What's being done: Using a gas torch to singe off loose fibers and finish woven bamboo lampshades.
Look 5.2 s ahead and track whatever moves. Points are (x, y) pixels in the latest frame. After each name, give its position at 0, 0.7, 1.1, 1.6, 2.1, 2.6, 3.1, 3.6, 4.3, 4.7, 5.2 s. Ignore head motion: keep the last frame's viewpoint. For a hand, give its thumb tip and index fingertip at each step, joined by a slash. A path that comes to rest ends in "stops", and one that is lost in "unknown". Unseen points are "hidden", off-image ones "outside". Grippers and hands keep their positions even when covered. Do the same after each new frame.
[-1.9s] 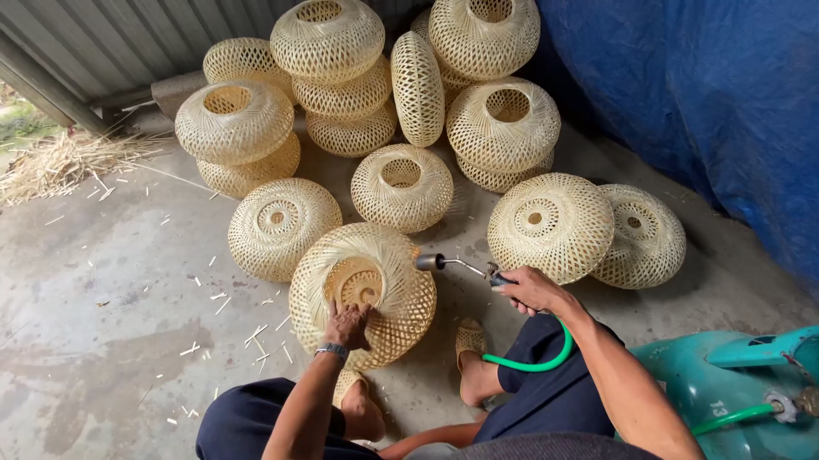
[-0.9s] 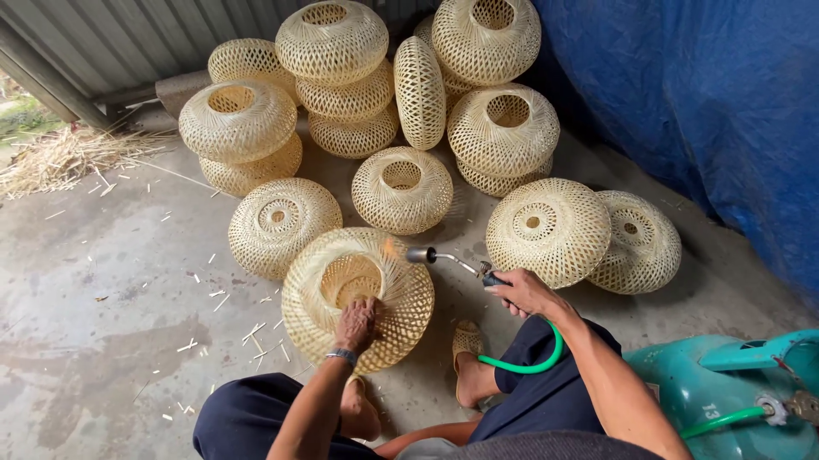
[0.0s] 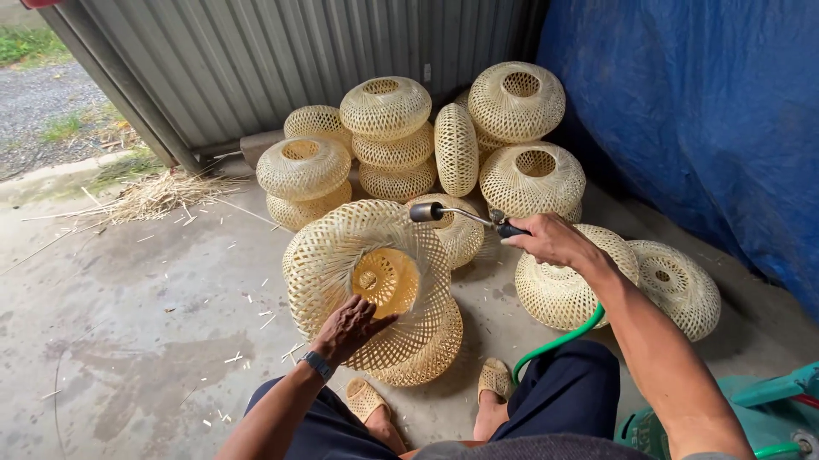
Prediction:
woven bamboo lampshade: (366, 284) (392, 296) (371, 283) (350, 235) (348, 225) (371, 225) (388, 232) (425, 252) (424, 268) (417, 288) (355, 256)
gas torch with green hose: (490, 222) (472, 259) (437, 262) (431, 267) (429, 243) (424, 239) (435, 241) (460, 285) (464, 255) (456, 258) (440, 250)
left hand: (368, 323)/(398, 310) (390, 353)/(403, 294) (434, 331)/(431, 273) (411, 297)/(413, 295) (376, 302)/(386, 278) (378, 306)/(380, 295) (383, 313)/(385, 302) (386, 324)/(388, 317) (405, 321)/(403, 313) (425, 335)/(426, 303) (407, 300)/(410, 304)
right hand: (506, 242)/(504, 225) (500, 289)/(493, 252) (483, 281)/(460, 257) (465, 266)/(465, 264) (469, 254)/(453, 233) (466, 256)/(447, 229) (474, 259)/(459, 234) (484, 305)/(474, 278) (479, 285)/(482, 255) (495, 280)/(477, 251) (475, 263)/(463, 241)

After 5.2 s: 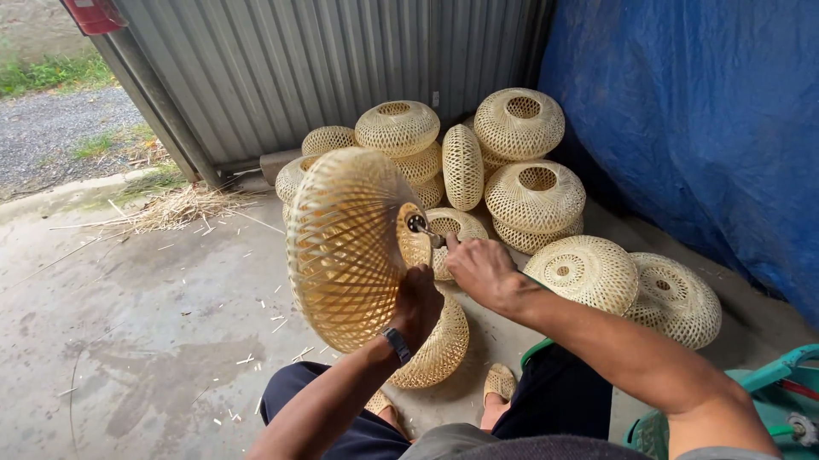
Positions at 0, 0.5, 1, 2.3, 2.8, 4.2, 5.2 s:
woven bamboo lampshade: (358, 248) (350, 224) (362, 226) (361, 247) (377, 254) (291, 249) (308, 217)
gas torch with green hose: (434, 238) (436, 226) (430, 229) (431, 244) (427, 260) (481, 312) (493, 299)
left hand: (405, 288)/(409, 293) (396, 297)/(399, 288) (394, 299)/(399, 290) (400, 307)/(410, 287) (401, 317)/(417, 295) (251, 242)/(267, 250) (260, 250)/(268, 231)
right hand: (465, 248)/(455, 230) (473, 235)/(472, 233) (452, 249)/(456, 234) (455, 266)/(451, 241) (445, 286)/(441, 254) (499, 340)/(496, 313) (505, 329)/(506, 299)

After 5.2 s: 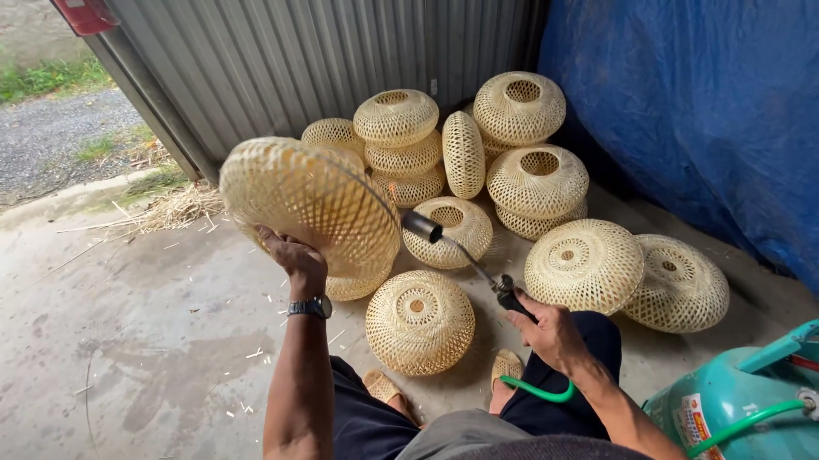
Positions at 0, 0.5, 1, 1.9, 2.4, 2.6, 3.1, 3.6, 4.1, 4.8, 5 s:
woven bamboo lampshade: (311, 211) (313, 220) (293, 228) (295, 206) (297, 226) (303, 236) (295, 205) (299, 208) (293, 206) (279, 217) (286, 213)
gas torch with green hose: (496, 287) (492, 299) (481, 310) (487, 313) (480, 299) (484, 295) (491, 313) (490, 317) (485, 304) (492, 308) (490, 311)
left hand: (264, 244)/(271, 226) (267, 235)/(277, 218) (259, 245)/(261, 228) (243, 245)/(253, 216) (251, 249)/(259, 230) (254, 251)/(265, 234) (224, 242)/(262, 214) (231, 249)/(271, 223) (244, 252)/(250, 229) (223, 257)/(240, 233) (214, 255)/(251, 239)
right hand: (509, 317)/(510, 288) (503, 330)/(503, 300) (499, 341)/(492, 314) (504, 343)/(499, 312) (492, 331)/(491, 294) (500, 325)/(496, 296) (511, 338)/(505, 310) (510, 345)/(501, 322) (499, 336)/(496, 299) (509, 339)/(502, 312) (504, 340)/(502, 306)

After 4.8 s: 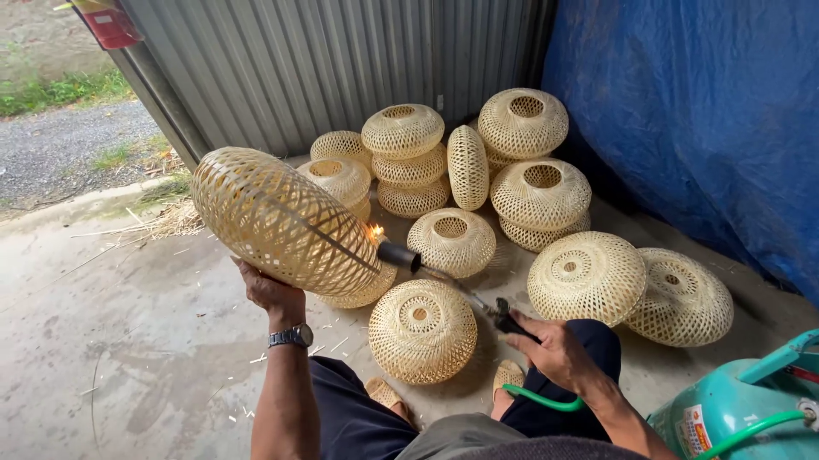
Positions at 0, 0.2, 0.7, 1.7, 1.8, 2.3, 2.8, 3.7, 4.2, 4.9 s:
woven bamboo lampshade: (285, 221) (292, 217) (300, 255) (296, 221) (298, 225) (295, 236) (300, 237) (308, 295) (299, 298) (286, 268)
gas torch with green hose: (493, 312) (490, 314) (488, 316) (478, 295) (479, 292) (487, 248) (492, 198) (526, 188) (531, 205) (514, 240)
left hand: (231, 259)/(248, 236) (222, 257)/(258, 242) (270, 254)/(285, 266) (276, 243)/(290, 241) (284, 247)/(297, 251) (308, 270)/(306, 277) (338, 292)/(325, 287) (239, 303)/(246, 274) (253, 323)/(263, 294) (273, 326)/(288, 298)
right hand: (510, 342)/(502, 316) (505, 343)/(503, 309) (507, 343)/(500, 313) (494, 329)/(489, 297) (495, 323)/(489, 293) (506, 274)/(500, 248) (511, 225)/(507, 193) (562, 208)/(545, 182) (564, 223)/(548, 199) (540, 258)/(525, 236)

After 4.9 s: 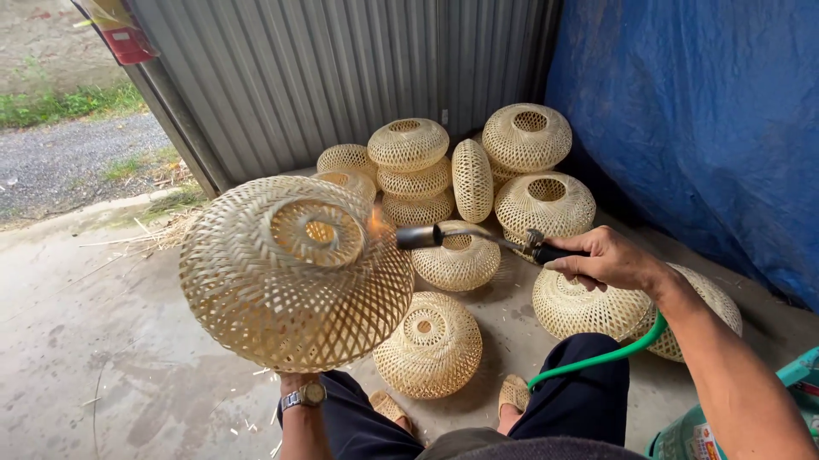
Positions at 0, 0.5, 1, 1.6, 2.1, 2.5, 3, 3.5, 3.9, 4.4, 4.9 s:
woven bamboo lampshade: (297, 273) (318, 273) (299, 270) (279, 267) (290, 285) (323, 299) (349, 284) (352, 299) (336, 288) (364, 295) (347, 281)
gas torch with green hose: (526, 249) (475, 222) (504, 271) (516, 279) (525, 258) (537, 235) (503, 220) (508, 211) (518, 247) (486, 232) (494, 262)
left hand: (282, 331)/(297, 303) (280, 324)/(298, 298) (248, 326)/(268, 299) (235, 323)/(251, 297) (238, 358)/(263, 335) (249, 347)/(276, 330) (282, 292)/(301, 283) (280, 306)/(306, 300) (277, 330)/(301, 313) (299, 300)/(318, 294) (294, 307)/(302, 286)
right hand: (553, 267)/(537, 245) (507, 243)/(496, 219) (538, 291)/(527, 261) (539, 299)/(529, 282) (548, 275)/(535, 266) (559, 248)/(543, 240) (531, 242)/(514, 219) (535, 229)/(519, 208) (548, 264)/(530, 244) (518, 251)/(500, 231) (526, 280)/(508, 253)

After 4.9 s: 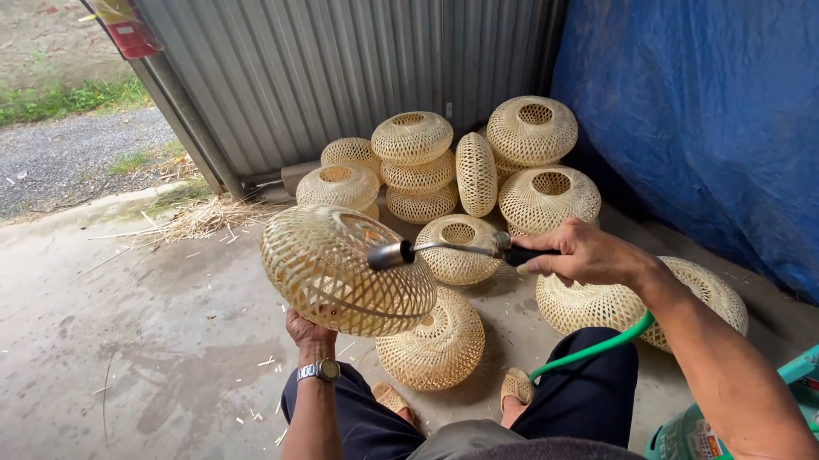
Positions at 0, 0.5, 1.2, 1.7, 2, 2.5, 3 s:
woven bamboo lampshade: (348, 270) (311, 270) (312, 286) (344, 298) (335, 287) (294, 274) (267, 311)
gas torch with green hose: (495, 252) (521, 251) (510, 256) (478, 189) (456, 215) (463, 244) (391, 178)
left hand: (295, 295)/(304, 274) (271, 308)/(281, 285) (270, 355)/(296, 335) (274, 305)/(301, 300) (270, 303)/(289, 293) (233, 312)/(248, 296) (188, 325)/(205, 304)
right hand: (526, 271)/(510, 244) (540, 267)/(535, 247) (536, 264)/(522, 261) (500, 197)/(485, 189) (485, 224)/(473, 205) (488, 251)/(473, 241) (418, 184)/(401, 170)

